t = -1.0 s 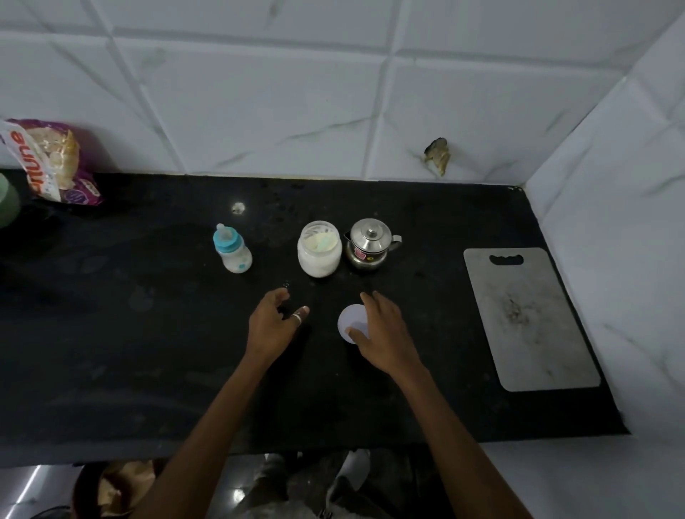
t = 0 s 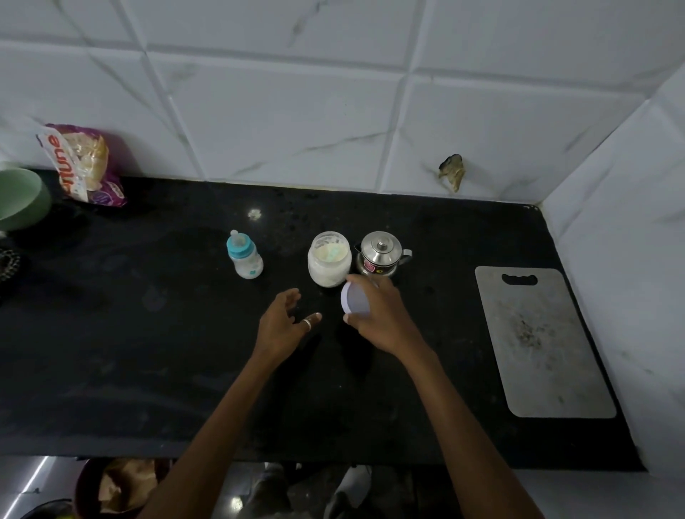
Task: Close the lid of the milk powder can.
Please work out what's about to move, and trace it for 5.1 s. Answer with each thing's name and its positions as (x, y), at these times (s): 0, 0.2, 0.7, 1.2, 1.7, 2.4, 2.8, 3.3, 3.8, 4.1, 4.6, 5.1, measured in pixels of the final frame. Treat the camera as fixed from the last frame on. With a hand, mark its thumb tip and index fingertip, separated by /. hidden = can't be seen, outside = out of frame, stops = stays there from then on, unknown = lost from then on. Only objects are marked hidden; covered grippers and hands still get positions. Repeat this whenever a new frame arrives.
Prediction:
clear jar of milk powder: (330, 261) (330, 261) (328, 258) (327, 234) (297, 186) (273, 219) (283, 217) (292, 220) (293, 223) (298, 221) (298, 218) (293, 222)
round pale lavender lid: (356, 299) (362, 269) (376, 247) (374, 219) (315, 126) (284, 184) (291, 182) (295, 184) (297, 196) (303, 191) (299, 183) (299, 195)
left hand: (319, 319)/(297, 289) (335, 301)/(306, 264) (349, 291)/(316, 240) (348, 263)/(323, 218) (328, 224)/(309, 155) (304, 255)/(286, 158) (321, 246)/(289, 162) (327, 253)/(291, 175) (311, 259)/(304, 187) (323, 252)/(313, 182) (332, 249)/(296, 171) (311, 258)/(306, 182)
right hand: (347, 317)/(349, 275) (348, 289)/(356, 243) (359, 266)/(374, 220) (357, 240)/(370, 188) (322, 172)/(279, 87) (317, 218)/(238, 175) (284, 216)/(258, 146) (255, 197)/(286, 134) (313, 226)/(250, 169) (300, 217)/(262, 164) (261, 179)/(292, 133) (301, 225)/(248, 160)

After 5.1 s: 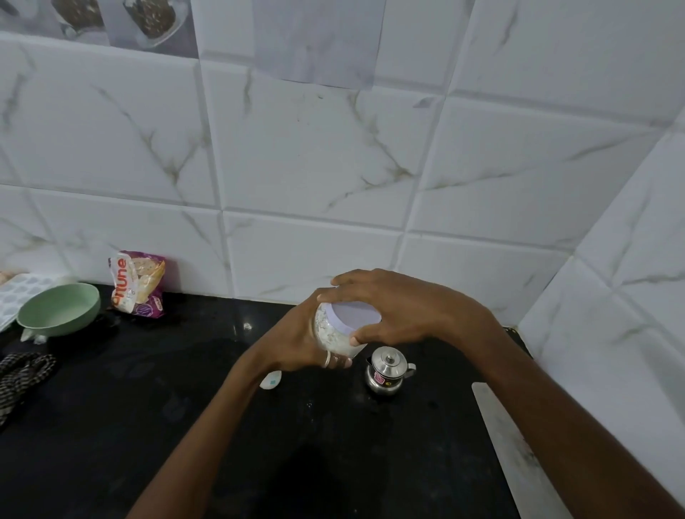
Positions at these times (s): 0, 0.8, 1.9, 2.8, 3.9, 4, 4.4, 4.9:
clear jar of milk powder: (339, 334) (336, 336) (336, 325) (336, 316) (332, 367) (332, 366) (333, 372) (331, 373)
round pale lavender lid: (353, 316) (351, 319) (348, 301) (343, 293) (332, 355) (332, 354) (333, 362) (333, 360)
left hand: (349, 363)/(346, 306) (355, 368)/(354, 300) (356, 353)/(343, 293) (356, 343)/(335, 286) (345, 375)/(325, 348) (343, 373)/(323, 347) (346, 381)/(324, 353) (327, 405)/(306, 356)
right hand: (352, 336)/(318, 291) (336, 340)/(318, 284) (320, 322)/(334, 277) (326, 308)/(359, 260) (325, 387)/(340, 350) (324, 383)/(339, 348) (323, 390)/(340, 355) (329, 395)/(353, 356)

